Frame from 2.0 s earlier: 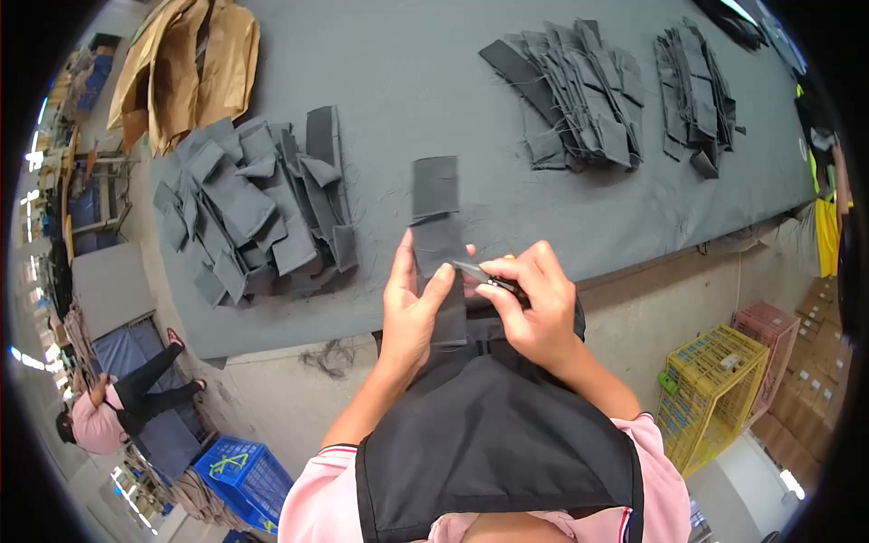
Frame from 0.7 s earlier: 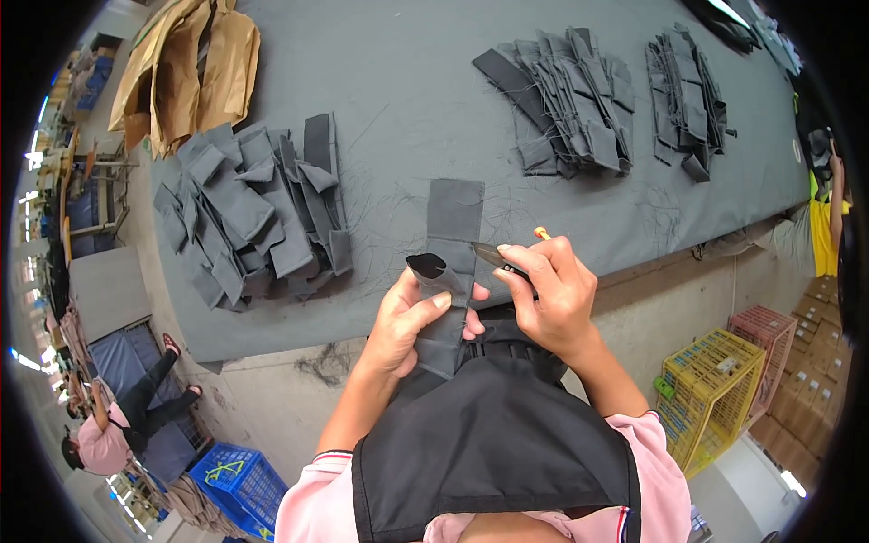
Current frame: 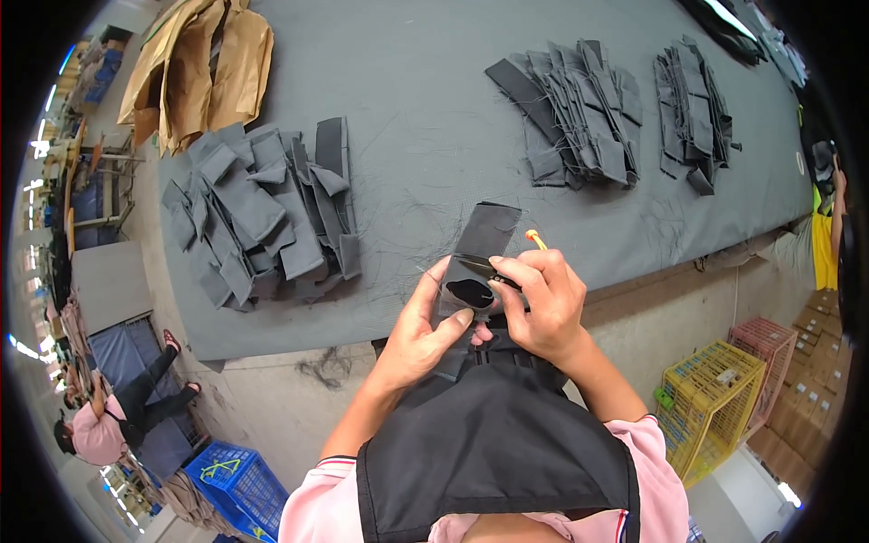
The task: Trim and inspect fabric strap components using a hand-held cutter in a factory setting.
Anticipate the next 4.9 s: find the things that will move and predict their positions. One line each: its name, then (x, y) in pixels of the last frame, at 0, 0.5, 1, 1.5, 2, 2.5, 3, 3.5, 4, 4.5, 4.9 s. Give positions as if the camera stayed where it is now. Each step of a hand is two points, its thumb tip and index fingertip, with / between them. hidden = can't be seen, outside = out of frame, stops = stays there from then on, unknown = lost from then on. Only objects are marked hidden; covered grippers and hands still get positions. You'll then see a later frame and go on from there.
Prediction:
thread snips: (492, 273) (489, 278) (486, 274) (514, 270) (547, 257) (525, 272) (500, 324) (485, 319) (484, 315) (493, 315) (471, 323)
gray fabric strap: (470, 288) (473, 290) (474, 290) (465, 290) (463, 287) (436, 254) (414, 240) (400, 231) (398, 226) (400, 234) (406, 229)
left hand: (469, 313)/(458, 254) (473, 318)/(464, 260) (472, 317)/(465, 261) (467, 312)/(467, 265) (461, 307)/(467, 271) (429, 249)/(439, 232) (399, 213)/(406, 204) (381, 210)/(389, 199) (379, 211)/(383, 198) (376, 214)/(391, 205) (385, 207)/(395, 200)
right hand: (500, 281)/(501, 259) (497, 285)/(497, 261) (500, 285)/(498, 262) (512, 278)/(518, 256) (540, 259)/(551, 237) (517, 285)/(524, 260) (493, 328)/(500, 308) (483, 328)/(490, 307) (479, 323)/(487, 302) (486, 322)/(493, 306) (475, 329)/(476, 310)

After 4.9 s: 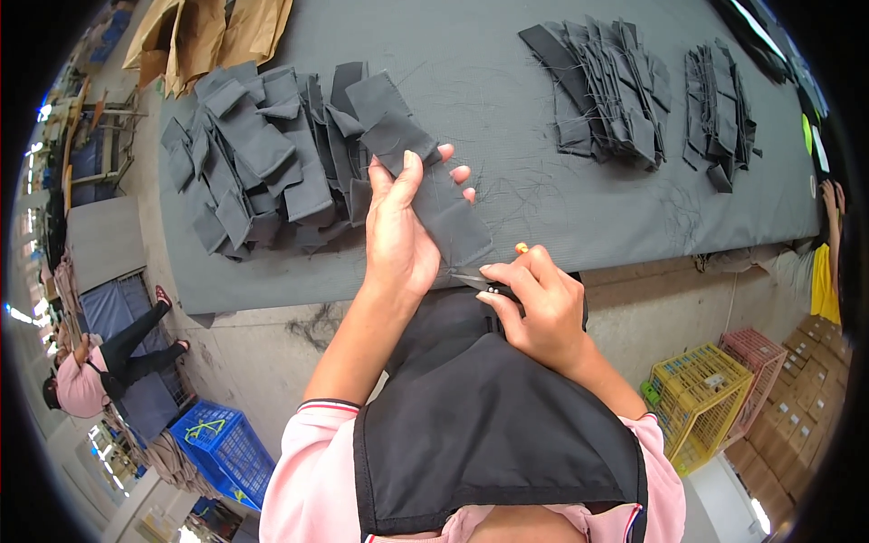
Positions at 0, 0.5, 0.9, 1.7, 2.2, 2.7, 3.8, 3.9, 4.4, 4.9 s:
thread snips: (486, 285) (473, 277) (484, 284) (520, 285) (514, 269) (514, 274) (486, 277) (484, 279) (527, 278) (548, 227)
gray fabric strap: (426, 176) (429, 179) (433, 180) (441, 184) (447, 192) (452, 189) (458, 206) (460, 209) (459, 206) (481, 238)
left hand: (407, 150)/(416, 146) (415, 153)/(411, 145) (423, 154)/(416, 143) (437, 150)/(436, 139) (434, 161)/(446, 150) (449, 169)/(449, 152) (454, 182)/(455, 158) (456, 184)/(459, 160) (440, 180)/(462, 170) (483, 282)/(458, 199)
right hand: (489, 291)/(493, 271) (486, 293)/(484, 270) (494, 296)/(498, 273) (500, 297)/(507, 263) (502, 276)/(513, 249) (512, 282)/(521, 257) (490, 287)/(499, 267) (487, 285)/(496, 267) (505, 276)/(514, 255) (524, 223)/(525, 202)

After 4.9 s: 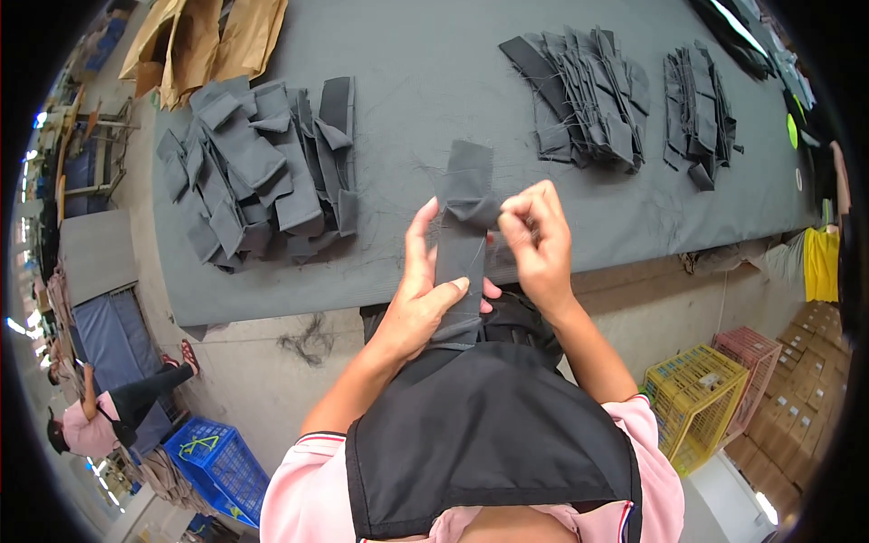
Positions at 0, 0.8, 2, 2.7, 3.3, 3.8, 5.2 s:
thread snips: (527, 231) (531, 274) (491, 265) (480, 273) (532, 248) (528, 225) (532, 244)
gray fabric strap: (463, 244) (439, 263) (460, 271) (444, 261) (504, 232) (495, 220) (479, 223)
left hand: (466, 286)/(440, 208) (450, 272)/(440, 252) (473, 286)/(449, 270) (414, 242)/(439, 210) (497, 224)/(504, 202) (499, 192)/(505, 172) (482, 229)/(461, 194)
right hand: (504, 229)/(503, 208) (505, 274)/(519, 247) (485, 276)/(495, 255) (461, 284)/(490, 247) (511, 253)/(523, 228) (523, 222)/(515, 207) (504, 247)/(511, 245)

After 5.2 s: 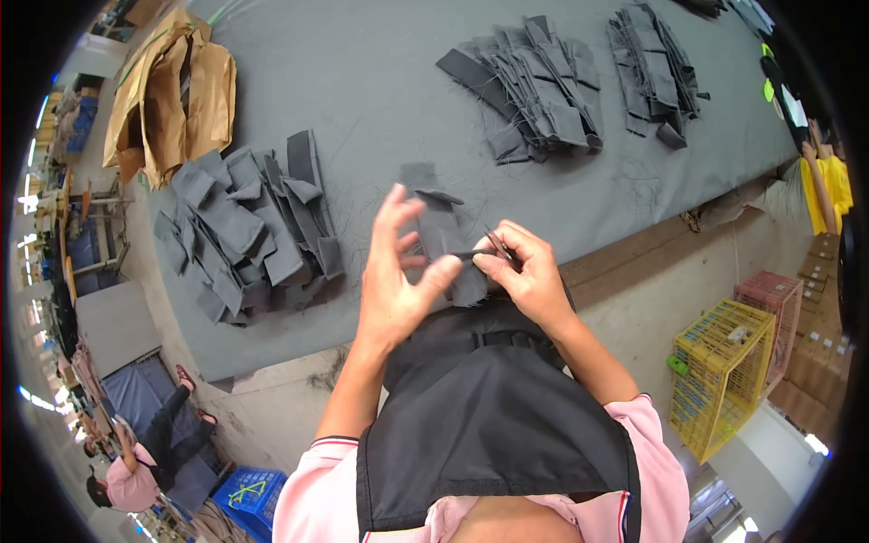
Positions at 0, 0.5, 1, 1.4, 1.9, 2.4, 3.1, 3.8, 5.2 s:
thread snips: (502, 250) (509, 261) (497, 262) (469, 260) (503, 248) (473, 219) (485, 287) (491, 284) (490, 292)
gray fabric strap: (445, 242) (445, 251) (449, 255) (440, 249) (449, 251) (459, 271) (449, 274) (450, 278) (442, 282)
left hand: (446, 249)/(424, 218) (436, 256)/(424, 263) (442, 260)/(428, 269) (449, 268)/(432, 270) (437, 252)/(427, 269) (449, 257)/(446, 272) (435, 244)/(428, 265) (430, 248)/(422, 275) (430, 256)/(441, 254)
right hand: (475, 259)/(483, 255) (496, 267)/(506, 239) (490, 270)/(494, 248) (479, 272)/(480, 247) (494, 267)/(497, 233) (463, 229)/(468, 237) (488, 296)/(491, 271) (491, 291)/(496, 274) (481, 301)/(484, 278)

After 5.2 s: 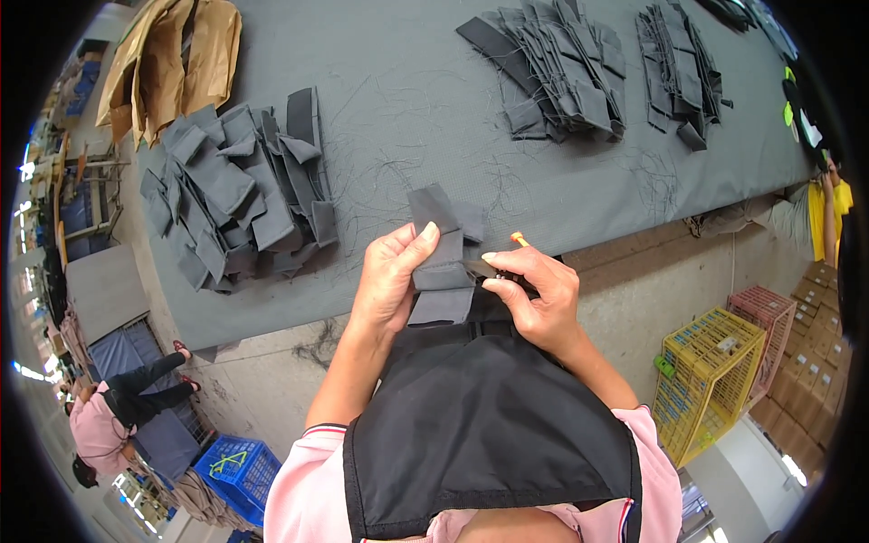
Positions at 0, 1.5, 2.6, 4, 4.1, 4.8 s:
thread snips: (497, 273) (518, 267) (610, 79) (513, 187) (511, 181) (480, 189)
gray fabric strap: (444, 258) (438, 267) (190, 215) stops
gray fabric strap: (576, 73) (576, 73) (576, 73) (467, 134) (472, 134) (458, 163)
left hand: (435, 228)/(447, 228) (409, 239)/(406, 256) (160, 264)/(145, 235) (459, 159)/(460, 156) (462, 159)/(462, 158) (469, 200)/(443, 145)
right hand: (486, 282)/(493, 257) (496, 278)/(510, 251) (579, 73)/(598, 58) (485, 186)/(506, 150) (477, 190)/(505, 141) (474, 203)/(478, 156)

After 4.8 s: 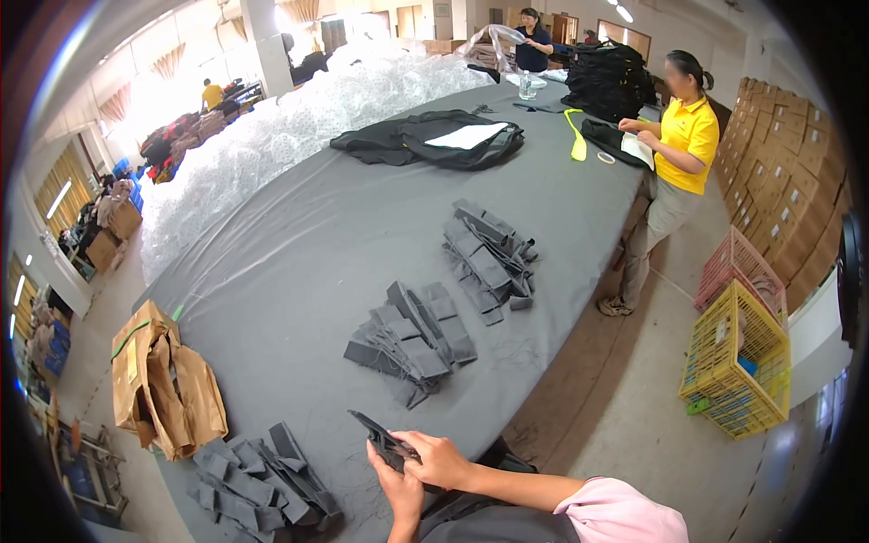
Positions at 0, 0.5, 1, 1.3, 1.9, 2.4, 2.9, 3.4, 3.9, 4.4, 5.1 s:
thread snips: (407, 451) (415, 443) (419, 467) (413, 472) (412, 481) (413, 489) (414, 503) (423, 504) (443, 492) (436, 481) (438, 487)
gray fabric strap: (386, 444) (399, 462) (397, 500) (397, 503) (403, 510) (407, 516) (411, 525) (413, 526) (416, 512) (409, 491) (378, 480)
left hand: (406, 460)/(374, 437) (387, 472)/(379, 456) (364, 465)/(381, 487) (364, 468)/(381, 494) (375, 470)/(395, 496) (381, 472)/(395, 500) (399, 478)/(419, 497) (410, 482)/(431, 499) (392, 478)/(400, 501) (405, 485)/(394, 479) (405, 497)/(366, 481)
right hand: (409, 460)/(395, 434) (420, 452)/(399, 438) (416, 484)/(409, 476) (420, 478)/(406, 459) (423, 484)/(403, 475) (426, 484)/(408, 478) (427, 497)/(417, 490) (438, 498)/(426, 494) (434, 500)/(422, 493) (431, 488)/(422, 479) (438, 493)/(423, 477)

